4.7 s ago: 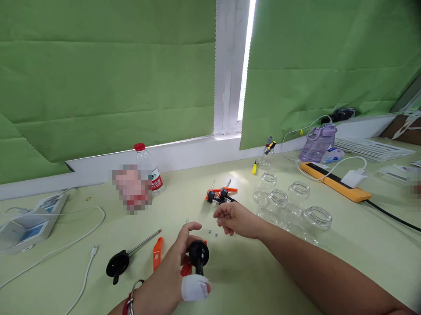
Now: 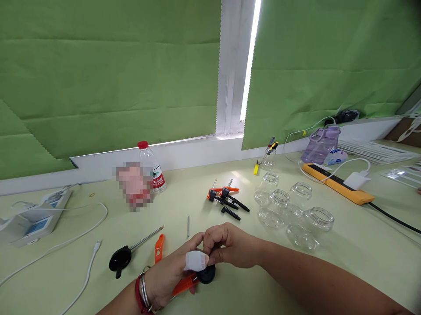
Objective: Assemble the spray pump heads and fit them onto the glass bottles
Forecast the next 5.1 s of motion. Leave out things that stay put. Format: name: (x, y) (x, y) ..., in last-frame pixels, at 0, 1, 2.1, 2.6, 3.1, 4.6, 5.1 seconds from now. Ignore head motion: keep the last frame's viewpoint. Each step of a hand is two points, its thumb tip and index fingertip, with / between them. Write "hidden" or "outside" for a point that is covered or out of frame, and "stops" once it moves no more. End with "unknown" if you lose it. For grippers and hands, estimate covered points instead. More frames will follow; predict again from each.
left hand: (208, 261)/(216, 246) (208, 263)/(217, 245) (207, 261)/(216, 246) (206, 261)/(216, 245) (206, 255)/(216, 245) (206, 250)/(214, 245) (204, 250)/(209, 249)
right hand: (207, 267)/(206, 262) (208, 269)/(208, 262) (209, 275)/(208, 258) (209, 272)/(213, 258) (209, 267)/(216, 257) (208, 269)/(212, 255) (209, 271)/(211, 256)

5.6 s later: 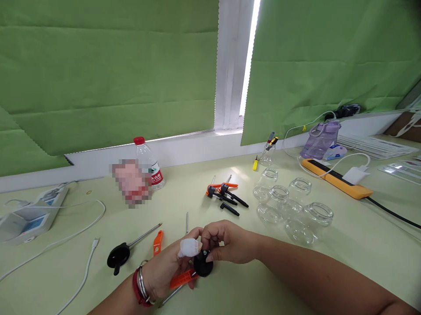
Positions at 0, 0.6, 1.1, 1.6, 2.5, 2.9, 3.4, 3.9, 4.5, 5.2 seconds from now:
black pump head with orange lever and handle: (202, 266) (202, 266) (202, 266) (202, 267) (202, 264) (193, 234) (196, 198) stops
black pump head with metal tube: (122, 254) (122, 254) (122, 254) (122, 254) (122, 254) (122, 254) (122, 254) (122, 254) (122, 254) (147, 234)
left hand: (202, 247)/(208, 247) (203, 248)/(207, 247) (202, 246)/(209, 248) (203, 251)/(210, 248) (201, 241)/(213, 242) (215, 282)/(182, 211) (202, 250)/(193, 214) (204, 274)/(201, 232) (204, 287)/(205, 237) (142, 243)/(144, 241)
right hand: (207, 265)/(207, 252) (206, 264)/(207, 253) (208, 263)/(206, 256) (207, 266)/(206, 256) (206, 260)/(206, 247) (206, 268)/(203, 283) (213, 208)/(217, 217) (214, 206)/(216, 207) (216, 206)/(219, 205) (215, 210)/(218, 211)

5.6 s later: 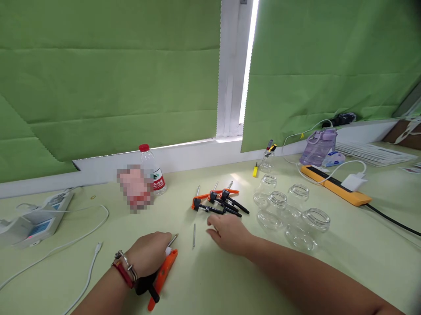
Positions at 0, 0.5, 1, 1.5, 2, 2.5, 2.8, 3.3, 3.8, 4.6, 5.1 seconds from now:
black pump head with metal tube: (147, 280) (161, 277) (162, 273) (160, 268) (165, 257) (170, 244) (173, 240) (178, 240) (184, 236) (189, 239) (189, 241)
orange plastic lever: (162, 277) (167, 285) (172, 293) (174, 294) (209, 284) (211, 257) (210, 231) (210, 225) (207, 228) (206, 230) (203, 234)
left hand: (167, 248)/(164, 254) (179, 247)/(181, 253) (180, 245)/(181, 247) (165, 266)/(164, 262) (163, 262)/(167, 260) (164, 252)/(172, 248) (172, 245)/(182, 240) (179, 245)/(189, 240) (182, 243)/(191, 234) (208, 251)/(201, 236) (205, 255)/(202, 236)
right hand: (210, 230)/(210, 227) (198, 291)/(178, 276) (194, 299)/(180, 282) (195, 313)/(172, 300) (215, 263)/(199, 272) (215, 275)/(223, 264) (205, 241)/(217, 243) (206, 231)/(216, 235) (203, 244)/(211, 242) (203, 246)/(213, 245) (208, 244)/(200, 237)

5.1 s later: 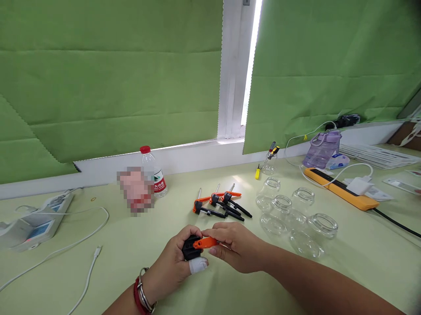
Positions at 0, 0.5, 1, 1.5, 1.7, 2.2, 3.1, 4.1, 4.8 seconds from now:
black pump head with metal tube: (191, 249) (190, 250) (192, 254) (193, 255) (194, 257) (195, 250) (184, 237) (196, 255) (203, 263)
orange plastic lever: (207, 243) (206, 246) (205, 250) (202, 254) (201, 257) (204, 253) (193, 228) (204, 246) (211, 253)
thin metal pin: hidden hidden hidden hidden hidden hidden (183, 261) (191, 271) (206, 243)
left hand: (208, 262)/(204, 242) (205, 262)/(202, 243) (208, 267)/(206, 247) (211, 266)/(203, 246) (204, 279)/(203, 249) (196, 244)/(199, 242) (181, 226)/(185, 223) (198, 236)/(204, 238) (201, 240)/(212, 247)
right hand: (211, 251)/(202, 243) (210, 256)/(200, 235) (209, 259)/(208, 251) (211, 263)/(200, 238) (212, 264)/(201, 239) (204, 265)/(198, 236) (202, 288)/(191, 281) (205, 288)/(195, 292) (216, 236)/(205, 236)

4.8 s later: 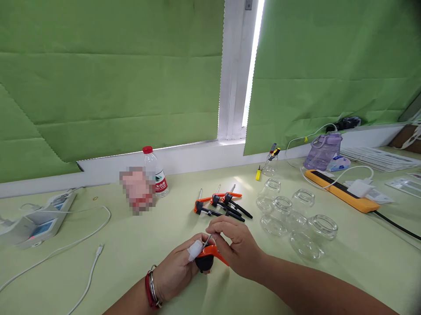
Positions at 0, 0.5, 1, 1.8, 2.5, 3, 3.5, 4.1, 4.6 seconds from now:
black pump head with metal tube: (205, 262) (208, 265) (208, 265) (206, 258) (204, 255) (189, 232) stops
orange plastic lever: (212, 252) (209, 254) (205, 255) (200, 253) (198, 247) (194, 219) stops
left hand: (203, 239)/(213, 246) (203, 242)/(215, 255) (202, 242)/(214, 251) (200, 237)/(214, 236) (215, 258)/(215, 255) (193, 223)/(198, 226) (197, 228)/(198, 229) (196, 234)/(196, 229) (194, 233)/(193, 231)
right hand: (217, 235)/(207, 235) (213, 243)/(202, 242) (212, 249)/(199, 250) (206, 269)/(199, 261) (209, 270)/(201, 250) (217, 237)/(211, 233) (230, 211)/(226, 214) (239, 203)/(234, 204) (233, 217)/(237, 220)

